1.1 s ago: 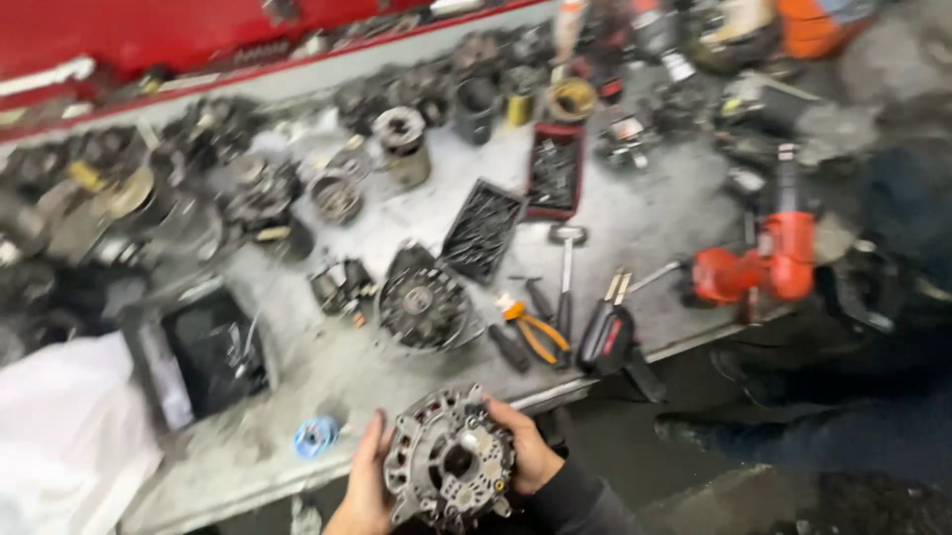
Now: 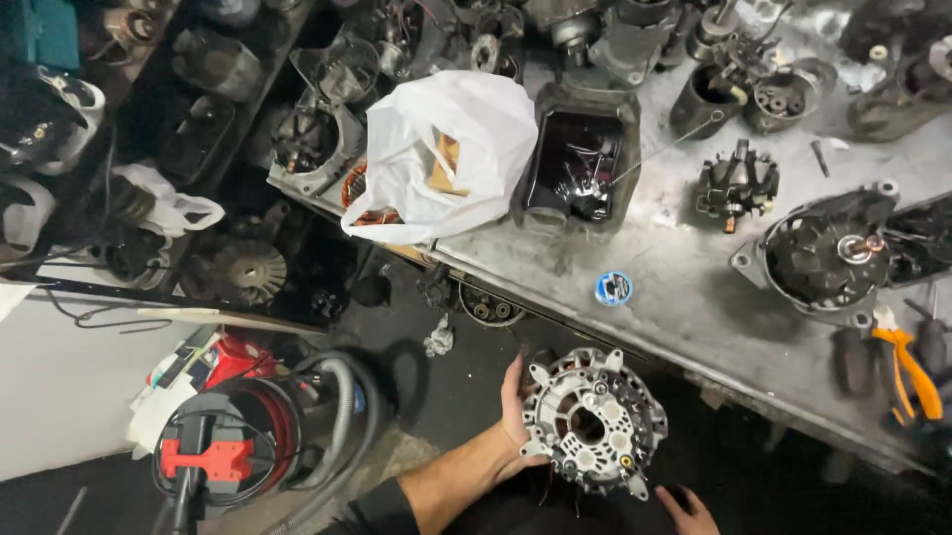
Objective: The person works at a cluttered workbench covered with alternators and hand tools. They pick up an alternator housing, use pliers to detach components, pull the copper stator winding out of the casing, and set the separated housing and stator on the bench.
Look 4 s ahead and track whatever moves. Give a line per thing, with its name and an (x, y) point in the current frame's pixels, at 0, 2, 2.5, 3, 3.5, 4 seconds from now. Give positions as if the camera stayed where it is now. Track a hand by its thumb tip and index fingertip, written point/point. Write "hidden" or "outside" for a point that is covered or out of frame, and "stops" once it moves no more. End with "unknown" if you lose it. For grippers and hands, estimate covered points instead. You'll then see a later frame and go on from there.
silver alternator housing with copper stator: (592, 422) (718, 466) (693, 489) (654, 491) (741, 510) (898, 426)
white plastic bag: (443, 155) (518, 134) (535, 255) stops
left hand: (520, 360)/(594, 374) (452, 89)/(423, 79) (602, 393)/(605, 381) (630, 402)/(664, 426) (700, 419)/(729, 423) (894, 419)/(836, 343)

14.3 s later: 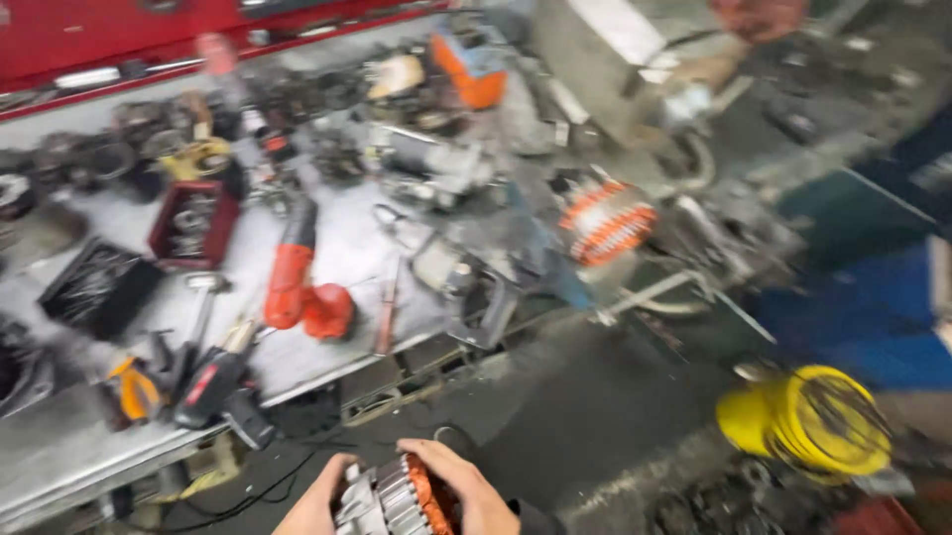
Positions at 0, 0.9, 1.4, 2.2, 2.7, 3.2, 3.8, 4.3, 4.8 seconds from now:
silver alternator housing with copper stator: (393, 502) hidden hidden (43, 336) (51, 303) (60, 310) outside stops
right hand: (416, 524)/(402, 448) (345, 221)/(324, 220) unknown

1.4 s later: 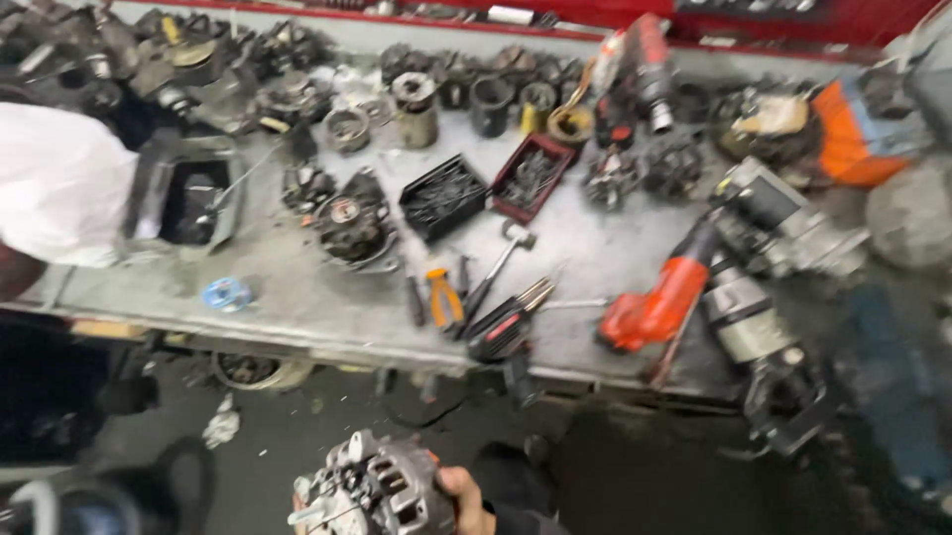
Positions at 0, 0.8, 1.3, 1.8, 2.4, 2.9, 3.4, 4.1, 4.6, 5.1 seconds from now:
silver alternator housing with copper stator: hidden outside (165, 482) (170, 476) (131, 450) (130, 446) (129, 446) (136, 489) (79, 512) (86, 507)

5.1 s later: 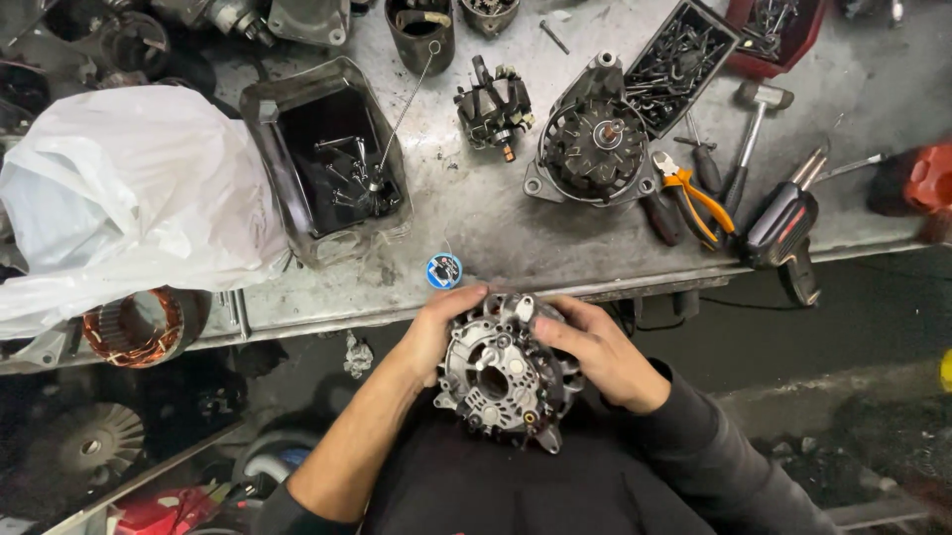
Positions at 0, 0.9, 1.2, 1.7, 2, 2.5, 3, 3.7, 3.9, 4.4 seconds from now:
silver alternator housing with copper stator: (503, 369) (506, 365) (516, 371) (534, 323) (524, 314) (520, 307) (538, 311) (550, 291) (557, 321) (548, 325)
left hand: (479, 288)/(512, 295) (474, 303)/(508, 290) (496, 289)/(515, 289) (469, 276)/(503, 263) (466, 255)/(519, 269) (453, 256)/(511, 263) (470, 262)/(502, 267) (529, 330)/(484, 240) (522, 375)/(529, 258) (522, 306)/(523, 262)
right hand: (539, 325)/(521, 310) (555, 345)/(521, 317) (572, 307)/(526, 309) (586, 259)/(518, 277) (580, 266)/(517, 289) (575, 267)/(537, 266) (582, 269)/(541, 263) (634, 294)/(594, 275) (695, 268)/(592, 231) (585, 346)/(569, 266)

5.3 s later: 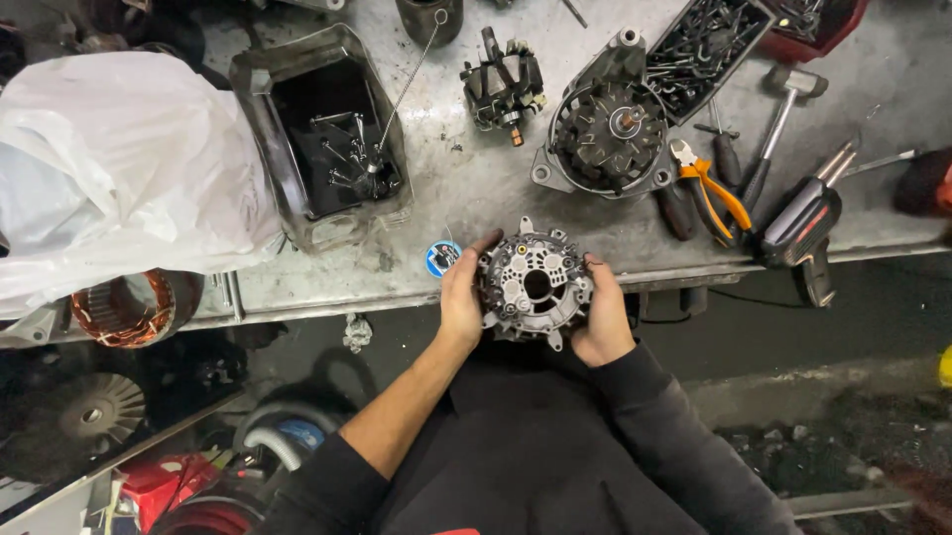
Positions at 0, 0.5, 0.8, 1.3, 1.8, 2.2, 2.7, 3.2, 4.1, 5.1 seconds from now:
silver alternator housing with copper stator: (535, 285) (529, 282) (533, 278) (533, 278) (537, 261) (524, 264) (534, 260) (530, 265) (522, 286) (527, 283)
orange-handled cutting pliers: (707, 189) (707, 189) (707, 189) (707, 189) (707, 189) (707, 189) (711, 187) (683, 237) (646, 247) (658, 232)
left hand: (469, 250)/(500, 235) (481, 248)/(497, 237) (487, 271)/(502, 247) (476, 295)/(506, 248) (510, 293)/(497, 282) (508, 324)/(475, 268) (544, 325)/(492, 256) (494, 310)/(484, 282) (524, 308)/(516, 274) (527, 319)/(525, 273)
right hand: (587, 258)/(556, 254) (582, 246)/(585, 281) (583, 247)/(587, 275) (584, 241)/(590, 266) (588, 215)/(601, 235) (606, 219)/(624, 235) (699, 247)/(706, 197) (661, 302)/(668, 271) (572, 294)/(573, 273) (577, 294)/(589, 281)

